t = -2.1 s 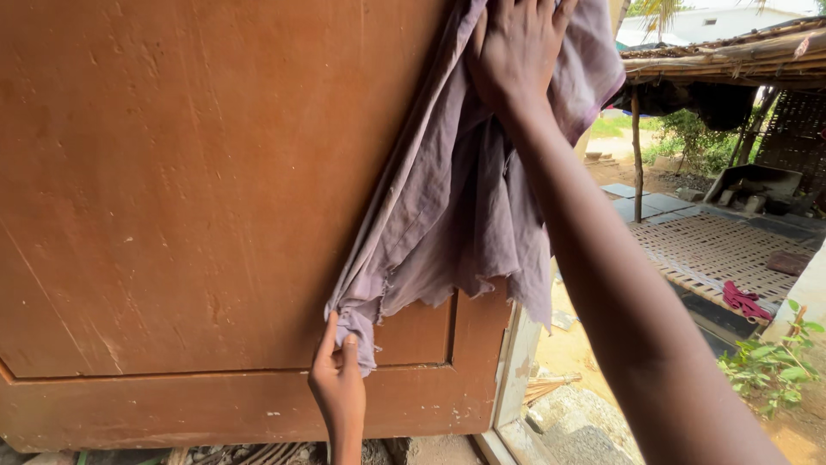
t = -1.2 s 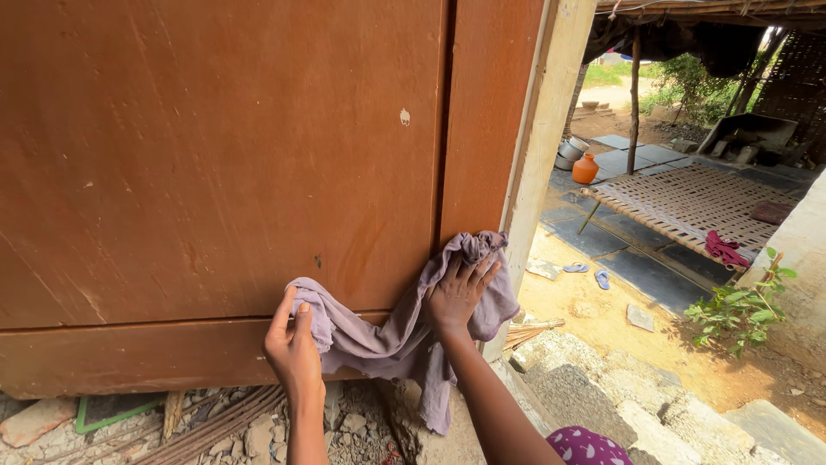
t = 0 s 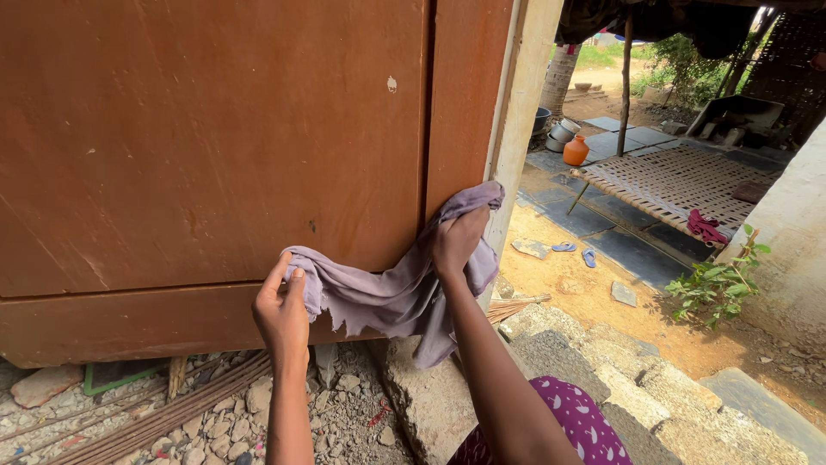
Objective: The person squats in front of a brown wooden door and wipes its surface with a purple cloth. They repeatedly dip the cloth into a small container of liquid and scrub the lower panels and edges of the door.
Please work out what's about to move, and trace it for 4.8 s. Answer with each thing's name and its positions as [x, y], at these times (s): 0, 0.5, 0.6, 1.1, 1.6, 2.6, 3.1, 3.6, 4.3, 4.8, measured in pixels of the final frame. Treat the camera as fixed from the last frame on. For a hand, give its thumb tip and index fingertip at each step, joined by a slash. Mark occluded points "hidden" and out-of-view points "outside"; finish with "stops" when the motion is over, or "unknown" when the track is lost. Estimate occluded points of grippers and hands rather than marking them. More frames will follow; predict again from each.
purple cloth: [400, 291] [405, 332] [410, 325] [407, 324] [409, 328] [396, 304] [387, 306] [393, 313] [403, 293] [386, 338]
left hand: [300, 270]/[288, 252] [363, 285]/[354, 270] [365, 282]/[355, 267] [363, 285]/[352, 268] [363, 284]/[349, 264] [357, 287]/[315, 261] [353, 288]/[319, 260] [332, 287]/[321, 270] [339, 270]/[333, 254] [333, 286]/[331, 275]
right hand: [458, 216]/[480, 198] [462, 270]/[462, 269] [464, 256]/[465, 253] [471, 255]/[466, 260] [467, 263]/[465, 263] [442, 239]/[451, 234] [421, 242]/[426, 242] [454, 235]/[451, 239] [460, 210]/[457, 211] [455, 304]/[450, 300]

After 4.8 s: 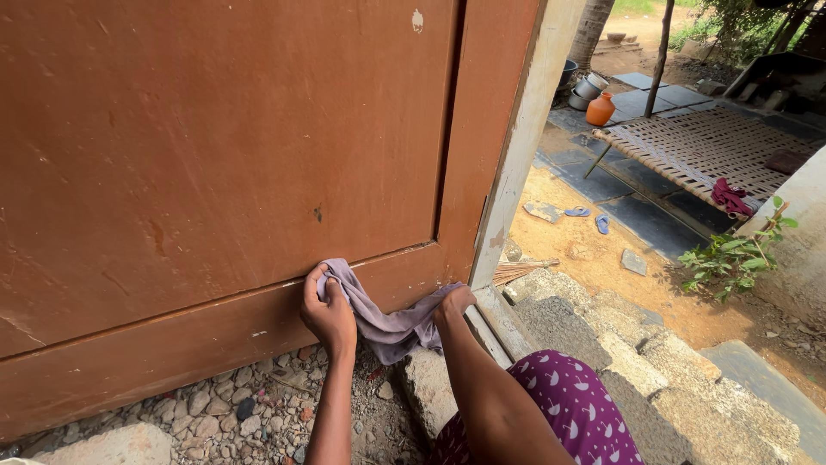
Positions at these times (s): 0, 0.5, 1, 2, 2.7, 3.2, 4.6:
purple cloth: [391, 327] [387, 316] [378, 326] [385, 319] [392, 310] [419, 325] [376, 344]
left hand: [329, 279]/[327, 266] [329, 281]/[324, 268] [318, 293]/[314, 281] [312, 293]/[309, 282] [352, 311]/[364, 303] [417, 306]/[421, 295] [364, 361]/[365, 351]
right hand: [463, 282]/[457, 277] [449, 237]/[446, 242] [437, 253]/[433, 258] [441, 235]/[442, 232] [383, 252]/[385, 256] [466, 227]/[462, 231] [334, 302]/[339, 285]

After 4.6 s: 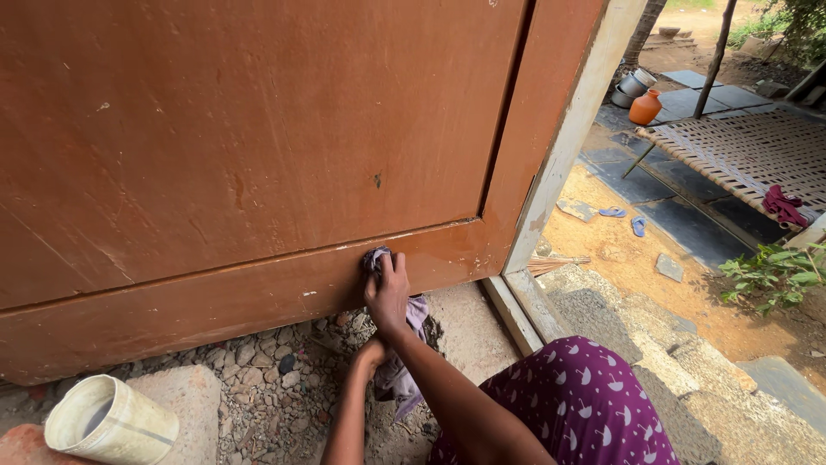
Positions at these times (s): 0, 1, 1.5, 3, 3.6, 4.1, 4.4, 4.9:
purple cloth: [413, 320] [397, 324] [439, 339] [450, 326] [420, 301] [440, 323] [382, 315] [457, 319]
left hand: [398, 336]/[397, 328] [394, 340]/[383, 322] [435, 341]/[417, 324] [440, 343]/[424, 326] [447, 324]/[430, 306] [451, 335]/[437, 318] [423, 332]/[411, 316] [456, 322]/[447, 311]
right hand: [379, 275]/[386, 259] [357, 289]/[360, 273] [462, 278]/[473, 274] [433, 287]/[444, 285] [452, 256]/[457, 259] [458, 274]/[465, 271] [399, 291]/[412, 290] [486, 254]/[494, 257]

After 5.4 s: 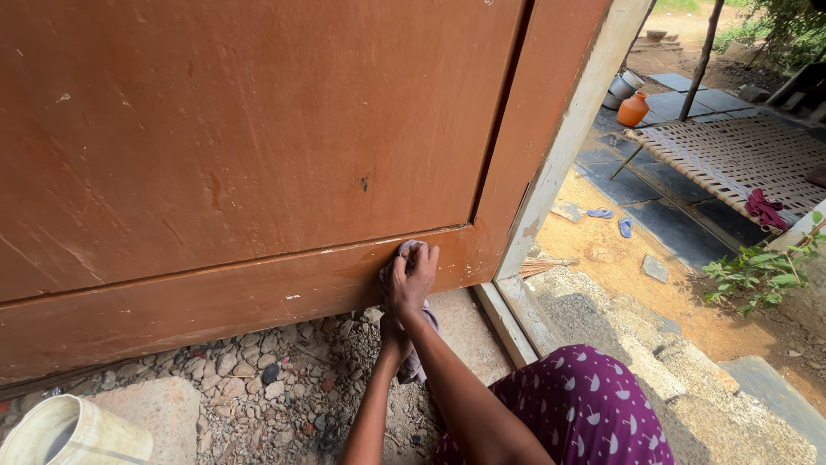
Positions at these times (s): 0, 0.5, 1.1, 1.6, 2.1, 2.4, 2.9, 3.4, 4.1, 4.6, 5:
purple cloth: [423, 316] [455, 305] [445, 315] [445, 313] [447, 292] [456, 258] [433, 301] [461, 197] [467, 200] [427, 301] [459, 185]
left hand: [414, 311]/[412, 302] [455, 316]/[440, 295] [448, 303]/[434, 286] [446, 314]/[432, 293] [438, 308]/[426, 293] [454, 275]/[446, 260] [430, 304]/[419, 289] [457, 225]/[448, 206] [454, 231]/[447, 211] [419, 304]/[412, 287] [451, 203]/[445, 183]
right hand: [404, 255]/[409, 255] [503, 250]/[504, 252] [472, 231]/[475, 230] [470, 240]/[479, 238] [491, 240]/[495, 240] [501, 183]/[505, 175] [475, 247]/[485, 239] [515, 143]/[542, 109] [525, 126]/[554, 104] [477, 245]/[485, 243] [518, 78]/[554, 43]

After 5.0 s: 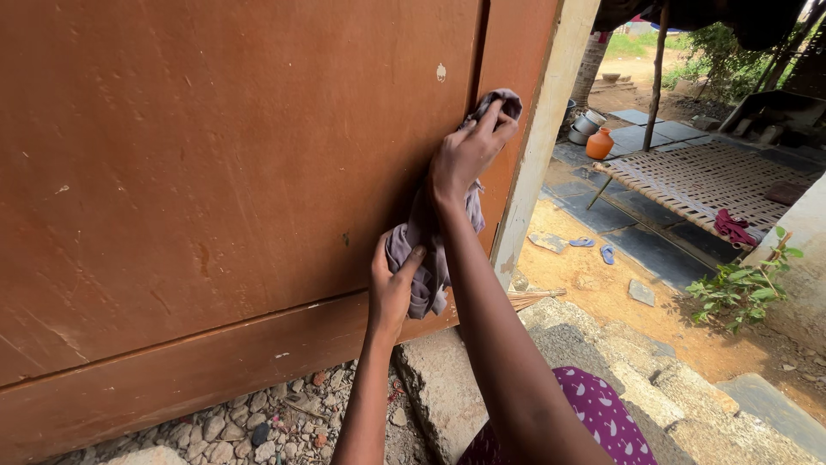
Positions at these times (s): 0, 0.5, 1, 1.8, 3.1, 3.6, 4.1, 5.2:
purple cloth: [427, 232] [423, 285] [458, 221] [439, 238] [433, 194] [429, 358] [413, 353] [374, 341]
left hand: [420, 250]/[414, 232] [420, 295]/[410, 275] [436, 231]/[435, 205] [427, 248]/[433, 236] [393, 228]/[394, 214] [424, 369]/[429, 358] [405, 366]/[396, 351] [398, 377]/[391, 361]
right hand: [471, 136]/[498, 107] [476, 201]/[486, 192] [506, 69]/[536, 36] [467, 107]/[488, 61] [480, 31]/[481, 4] [443, 268]/[444, 261] [379, 289]/[394, 280] [317, 340]/[300, 318]

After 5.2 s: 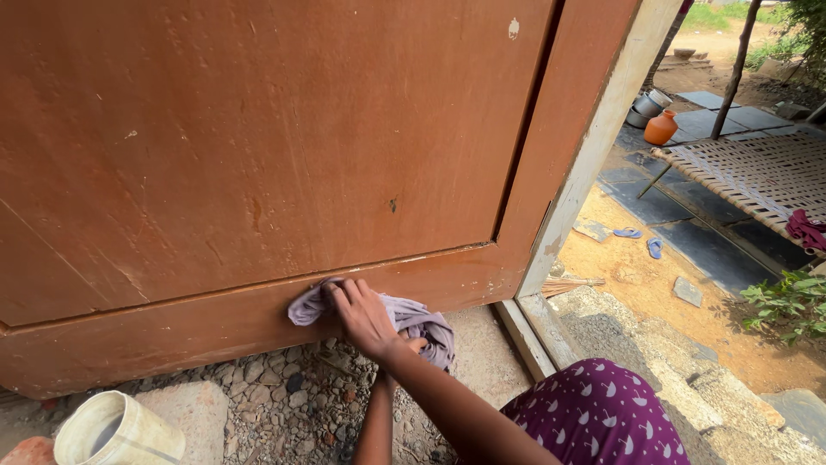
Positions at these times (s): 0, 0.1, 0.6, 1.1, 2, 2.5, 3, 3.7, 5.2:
purple cloth: [403, 314] [419, 321] [444, 304] [368, 291] [273, 333] [322, 282] [293, 283] [222, 348] [311, 330]
left hand: [423, 352]/[416, 335] [416, 350]/[410, 334] [450, 351]/[445, 332] [371, 312]/[376, 302] [146, 234]/[166, 213] [154, 248]/[186, 247] [192, 240]/[225, 233] [243, 331]/[265, 318] [325, 343]/[341, 332]
right hand: [349, 308]/[335, 284] [358, 307]/[342, 286] [444, 227]/[448, 222] [328, 179]/[328, 208] [303, 297]/[291, 263] [420, 205]/[420, 220] [332, 146]/[299, 141] [99, 437]/[104, 428] [238, 373]/[188, 370]

